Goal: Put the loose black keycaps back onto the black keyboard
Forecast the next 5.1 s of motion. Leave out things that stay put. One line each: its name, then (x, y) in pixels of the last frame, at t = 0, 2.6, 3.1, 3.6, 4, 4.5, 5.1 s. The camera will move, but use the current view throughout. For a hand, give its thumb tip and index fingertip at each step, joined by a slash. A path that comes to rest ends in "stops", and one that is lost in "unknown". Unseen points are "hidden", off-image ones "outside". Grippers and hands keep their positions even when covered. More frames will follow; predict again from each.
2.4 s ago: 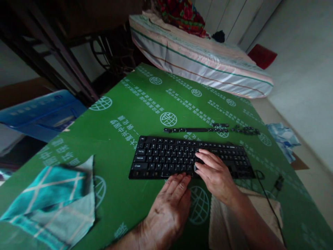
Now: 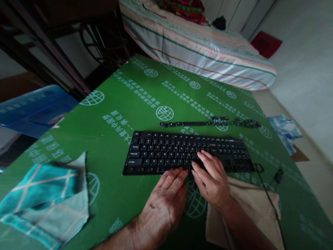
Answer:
small black keycap: hidden (208, 114) (200, 158) (198, 162) (197, 162) hidden hidden
right hand: (196, 171)/(192, 164) (209, 117)/(208, 118) (203, 160)/(200, 161) (202, 163)/(195, 161) (203, 163)/(195, 160) (196, 172)/(194, 161) (200, 174)/(199, 163)

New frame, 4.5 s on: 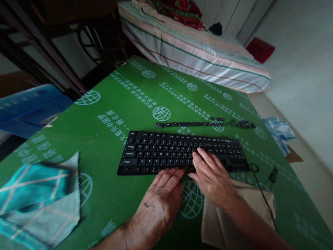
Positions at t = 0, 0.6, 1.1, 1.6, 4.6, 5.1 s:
right hand: (192, 172)/(190, 161) (196, 174)/(195, 164) (208, 167)/(204, 160) (217, 162)/(214, 157) (211, 119)/(208, 118) (210, 119)/(207, 118)

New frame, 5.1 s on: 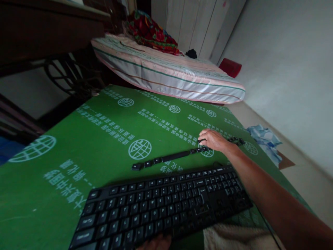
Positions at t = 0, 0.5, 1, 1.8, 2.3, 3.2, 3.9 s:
small black keycap: (199, 142) (201, 157) (209, 208) (199, 211) (197, 212) hidden hidden
right hand: (200, 144)/(198, 142) (201, 160)/(198, 160) (212, 212)/(207, 207) (199, 216)/(195, 213) (198, 217)/(194, 213) (193, 238)/(191, 215) (197, 236)/(197, 220)

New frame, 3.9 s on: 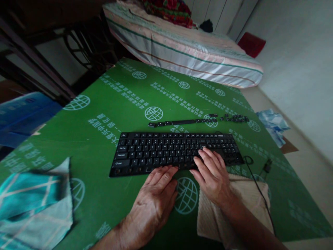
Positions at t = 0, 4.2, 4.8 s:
long black keycap: (213, 115) (218, 117) (219, 135)
right hand: (193, 170)/(194, 160) (217, 127)/(212, 128) (218, 142)/(211, 139)

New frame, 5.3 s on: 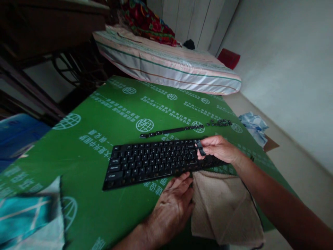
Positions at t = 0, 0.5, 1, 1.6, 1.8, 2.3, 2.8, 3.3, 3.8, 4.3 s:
long black keycap: (200, 148) (200, 152) (195, 156) hidden hidden hidden (194, 180) (189, 182) (195, 165) (195, 163)
left hand: (192, 203)/(197, 188) (193, 204)/(196, 192) (194, 205)/(197, 193) (196, 205)/(198, 194) (196, 205)/(197, 194) (196, 204)/(197, 193) (188, 187)/(189, 177) (190, 183)/(187, 185) (193, 188)/(192, 184) (193, 192)/(194, 195)
right hand: (203, 151)/(197, 152) (202, 155)/(197, 156) (197, 162)/(193, 158) (197, 161)/(195, 165) (198, 161)/(196, 166) (199, 163)/(194, 166) (198, 178)/(195, 182) (195, 188)/(191, 184) (200, 169)/(197, 166) (197, 164)/(196, 165)

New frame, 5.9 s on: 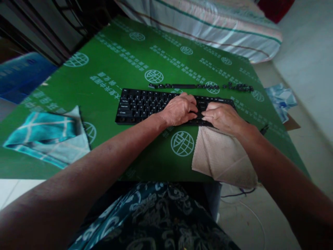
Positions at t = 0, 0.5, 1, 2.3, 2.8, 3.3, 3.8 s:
right hand: (203, 118)/(205, 121) (205, 117)/(202, 117) (205, 116)/(202, 117) (204, 120)/(205, 121) (203, 122)/(200, 118) (202, 123)/(199, 119) (209, 120)/(206, 114)

